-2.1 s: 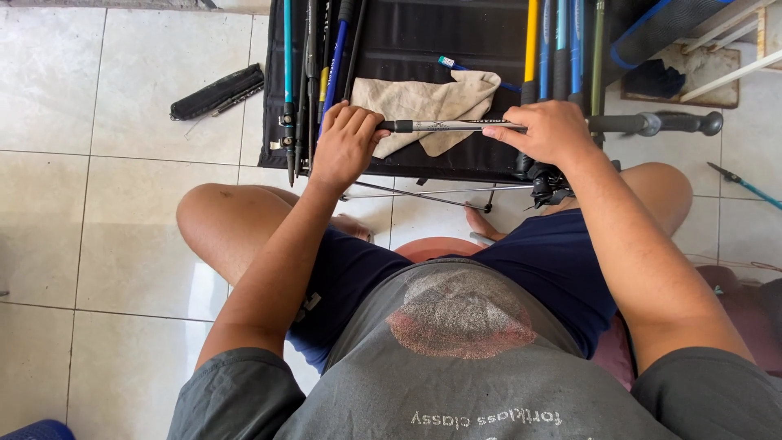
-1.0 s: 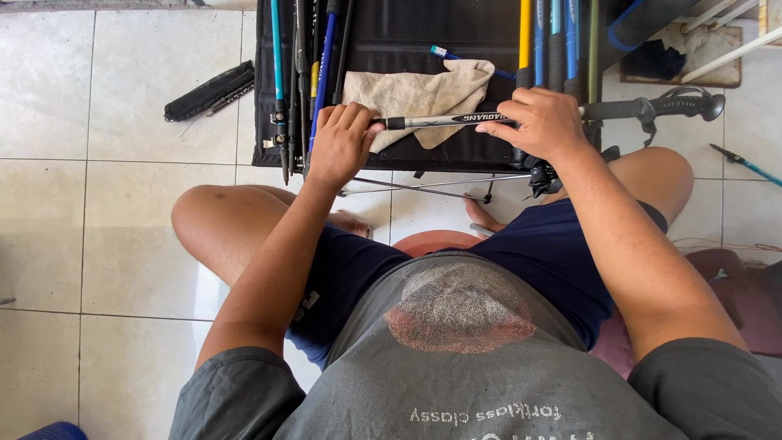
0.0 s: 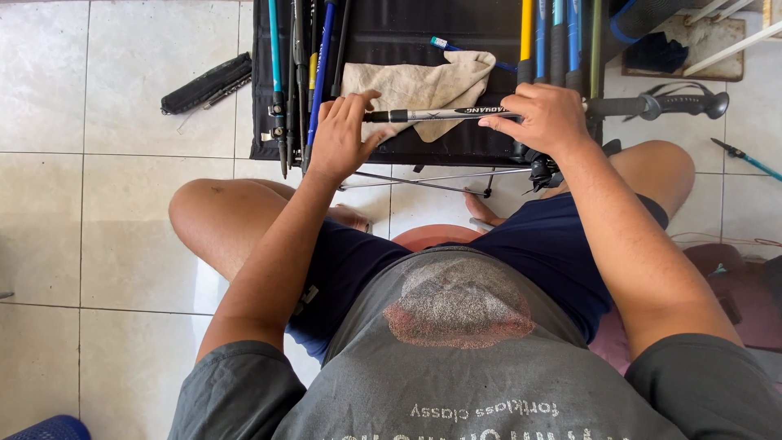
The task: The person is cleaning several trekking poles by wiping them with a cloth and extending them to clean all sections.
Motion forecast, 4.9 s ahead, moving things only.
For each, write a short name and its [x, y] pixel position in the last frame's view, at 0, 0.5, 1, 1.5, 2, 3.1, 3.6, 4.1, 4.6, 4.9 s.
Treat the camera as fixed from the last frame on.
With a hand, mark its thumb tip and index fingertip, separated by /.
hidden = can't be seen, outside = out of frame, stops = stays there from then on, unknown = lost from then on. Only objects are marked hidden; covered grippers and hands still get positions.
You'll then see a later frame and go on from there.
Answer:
left hand: [391, 131]/[379, 104] [383, 127]/[378, 109] [384, 122]/[379, 110] [376, 121]/[368, 128] [390, 133]/[379, 139] [387, 127]/[375, 130] [385, 124]/[374, 135] [389, 139]/[382, 130] [387, 137]/[377, 123] [393, 149]/[379, 108]

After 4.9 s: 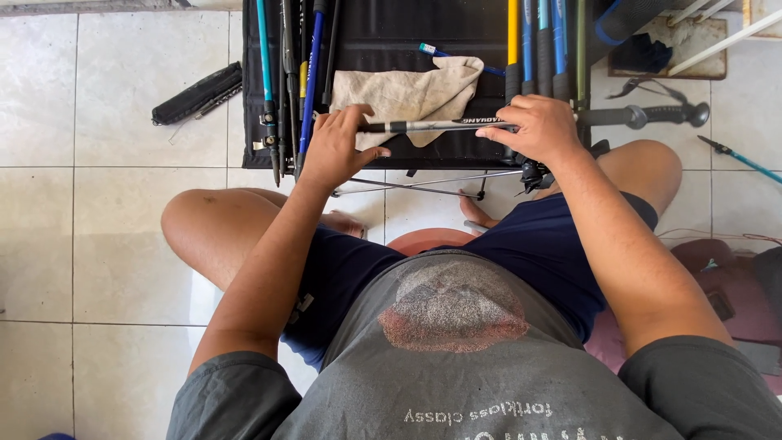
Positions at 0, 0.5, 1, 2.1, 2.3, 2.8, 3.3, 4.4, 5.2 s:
left hand: [385, 154]/[370, 114] [371, 129]/[362, 130] [373, 133]/[363, 162] [375, 139]/[365, 132] [383, 146]/[371, 118] [381, 143]/[372, 120] [377, 143]/[373, 121] [371, 148]/[368, 137] [374, 137]/[363, 133]
right hand: [480, 130]/[502, 125] [475, 136]/[497, 127] [475, 137]/[494, 126] [474, 130]/[495, 123] [474, 130]/[493, 121] [472, 131]/[490, 123] [472, 129]/[491, 119] [460, 139]/[485, 129] [493, 129]/[514, 123]

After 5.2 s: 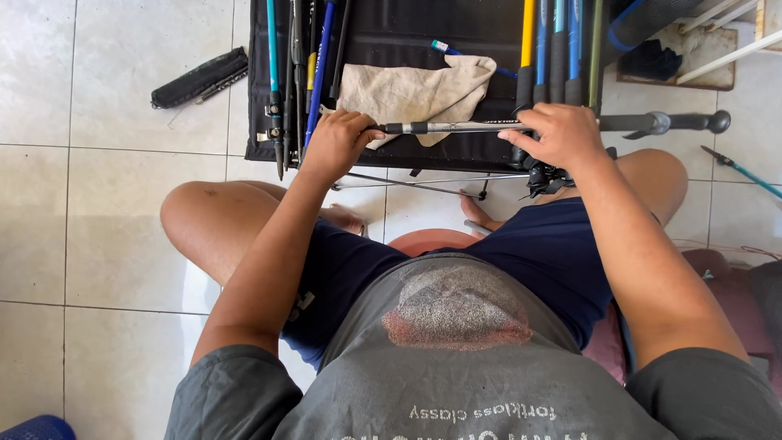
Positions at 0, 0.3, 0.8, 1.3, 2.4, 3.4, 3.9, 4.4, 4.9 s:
silver trekking pole with dark handle: [535, 126] [512, 119] [526, 121] [549, 119] [607, 92] [670, 105] [497, 70] [497, 73] [499, 58]
silver lower pole shaft with spring: hidden hidden [343, 132] [339, 124] [291, 105] [177, 138] [252, 114] [285, 125] [307, 112]
left hand: [383, 134]/[372, 129] [382, 141]/[375, 104] [375, 131]/[363, 135] [357, 129]/[349, 128] [334, 109]/[326, 108] [261, 128]/[247, 139] [335, 111]/[321, 115] [358, 125]/[348, 132] [381, 114]/[377, 118]
right hand: [504, 132]/[526, 127] [491, 125]/[509, 119] [480, 133]/[508, 122] [497, 131]/[530, 124] [535, 105]/[575, 103] [630, 97]/[662, 106] [455, 72]/[467, 66] [459, 70]/[455, 51] [467, 127]/[463, 130]

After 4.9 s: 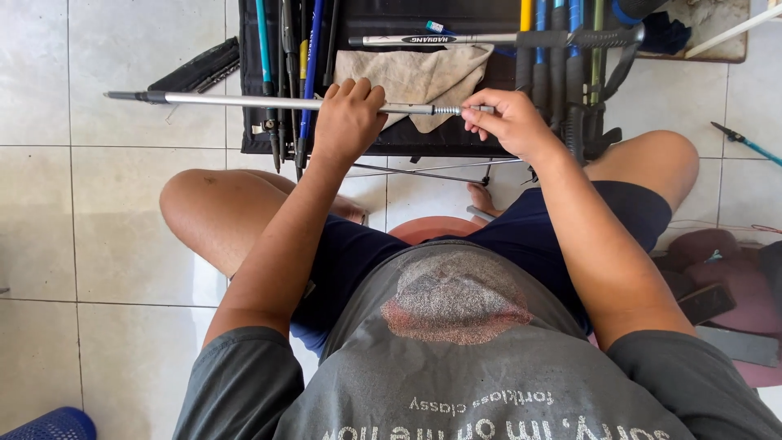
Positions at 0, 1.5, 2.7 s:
silver lower pole shaft with spring: [301, 104] [366, 72] [369, 56]
beige cleaning cloth: [412, 83] [443, 96] [458, 119]
left hand: [376, 103]/[372, 107] [272, 106]/[265, 111] [275, 104]/[267, 117]
right hand: [464, 113]/[460, 116] [492, 57]/[496, 68] [448, 109]/[456, 96]

